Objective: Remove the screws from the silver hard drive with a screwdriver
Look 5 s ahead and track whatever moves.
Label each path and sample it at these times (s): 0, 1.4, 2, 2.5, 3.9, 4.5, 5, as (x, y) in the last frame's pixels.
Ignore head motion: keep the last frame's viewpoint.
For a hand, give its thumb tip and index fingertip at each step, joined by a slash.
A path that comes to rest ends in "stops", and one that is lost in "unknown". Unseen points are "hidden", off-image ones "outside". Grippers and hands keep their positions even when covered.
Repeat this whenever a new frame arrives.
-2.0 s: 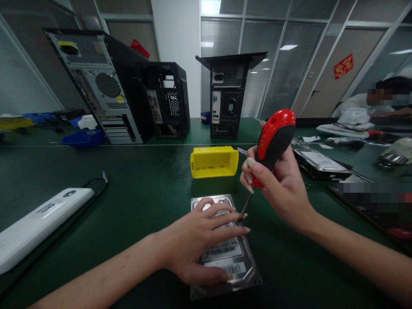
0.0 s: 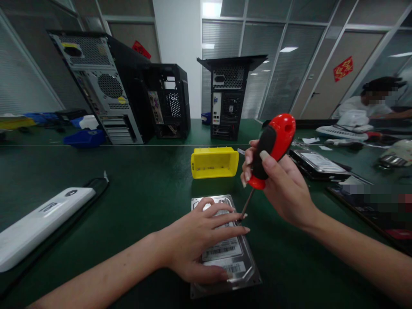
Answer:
red and black screwdriver: (267, 159) (255, 156) (258, 155) (261, 156) (255, 157) (255, 155) (259, 155)
right hand: (261, 157)/(251, 147) (252, 163)/(247, 156) (252, 162)/(247, 158) (249, 166)/(236, 155) (252, 168)/(241, 163) (252, 162)/(241, 160) (253, 159)/(245, 161)

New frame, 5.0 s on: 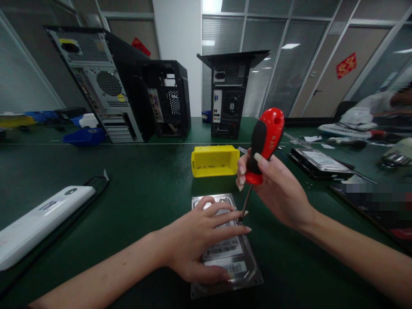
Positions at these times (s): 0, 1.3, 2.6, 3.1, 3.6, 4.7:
right hand: (255, 157)/(247, 160) (253, 162)/(254, 150) (256, 157)/(250, 159) stops

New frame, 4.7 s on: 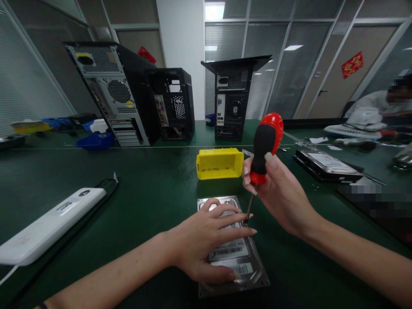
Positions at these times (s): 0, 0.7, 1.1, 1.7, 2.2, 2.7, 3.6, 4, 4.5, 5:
red and black screwdriver: (264, 155) (260, 154) (280, 158) (279, 159) (274, 158) (260, 157) (267, 156) (268, 157) (255, 156) (289, 168)
left hand: (238, 287)/(258, 234) (237, 287)/(257, 233) (237, 287)/(258, 234) (237, 287)/(258, 234) (237, 288)/(259, 234) (237, 288)/(259, 234) (233, 287)/(259, 234) (236, 289)/(259, 234) (236, 286)/(260, 234) (217, 213)/(199, 185)
right hand: (264, 155)/(252, 160) (251, 165)/(252, 147) (257, 163)/(259, 162) (262, 160)/(255, 160) (265, 158)/(255, 162) (261, 161)/(246, 156) (261, 158)/(254, 161) (260, 163)/(249, 154) (258, 159)/(245, 155) (277, 187)/(269, 164)

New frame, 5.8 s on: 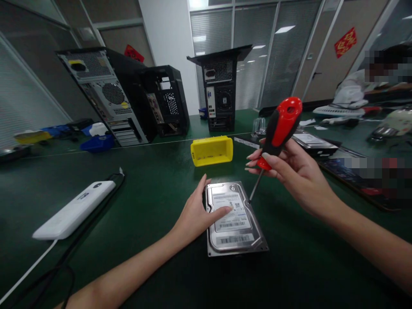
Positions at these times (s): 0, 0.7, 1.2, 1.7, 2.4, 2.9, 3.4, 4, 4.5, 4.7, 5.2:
red and black screwdriver: (275, 142) (279, 141) (273, 135) (271, 128) (278, 129) (269, 126) (260, 126) (268, 125) (278, 130) (277, 129) (275, 129)
silver hard drive: (232, 215) (231, 215) (232, 200) (233, 183) stops
left hand: (228, 206)/(205, 174) (219, 261)/(199, 171) (242, 233)/(209, 171) (238, 192)/(208, 158) (214, 164)/(214, 163) (210, 162)/(211, 163) (200, 173)/(202, 175) (215, 195)/(211, 207) (216, 200)/(216, 203) stops
right hand: (266, 156)/(259, 142) (269, 153)/(265, 141) (265, 146)/(261, 135) (265, 132)/(263, 128) (271, 133)/(269, 131) (261, 133)/(261, 126) (252, 122)/(250, 119) (254, 128)/(258, 118) (266, 138)/(266, 132) (260, 138)/(266, 131) (260, 140)/(264, 130)

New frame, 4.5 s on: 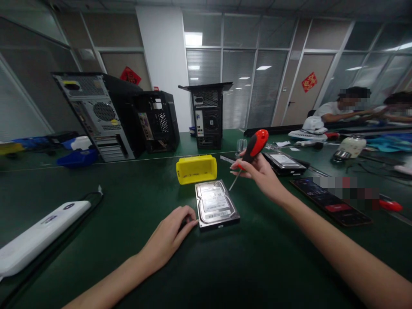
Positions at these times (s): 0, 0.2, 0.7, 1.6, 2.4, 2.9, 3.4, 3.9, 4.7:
red and black screwdriver: (250, 154) (250, 154) (248, 153) (240, 151) (234, 151) (245, 148) (239, 151) stops
right hand: (240, 161)/(242, 155) (236, 161)/(242, 154) (236, 162)/(240, 154) (235, 150)/(234, 150) (230, 145)/(229, 154) (229, 142)/(237, 153) (223, 147)/(232, 155) stops

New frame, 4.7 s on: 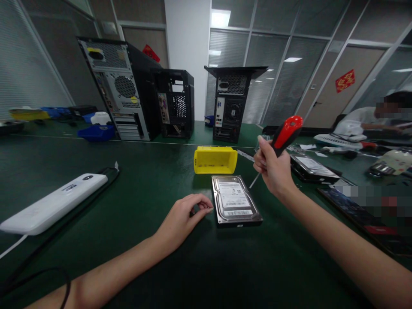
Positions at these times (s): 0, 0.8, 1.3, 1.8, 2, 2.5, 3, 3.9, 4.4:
red and black screwdriver: (280, 145) (272, 145) (270, 144) (263, 143) (267, 143) (270, 143) (278, 147) (275, 146) (274, 145)
right hand: (258, 139)/(264, 151) (263, 141)/(257, 142) (256, 144)/(258, 147) (247, 149)/(253, 145) (252, 148)/(255, 145) (251, 151)/(257, 150) (260, 150)/(269, 145) (265, 156)/(264, 142) (254, 160)/(265, 146)

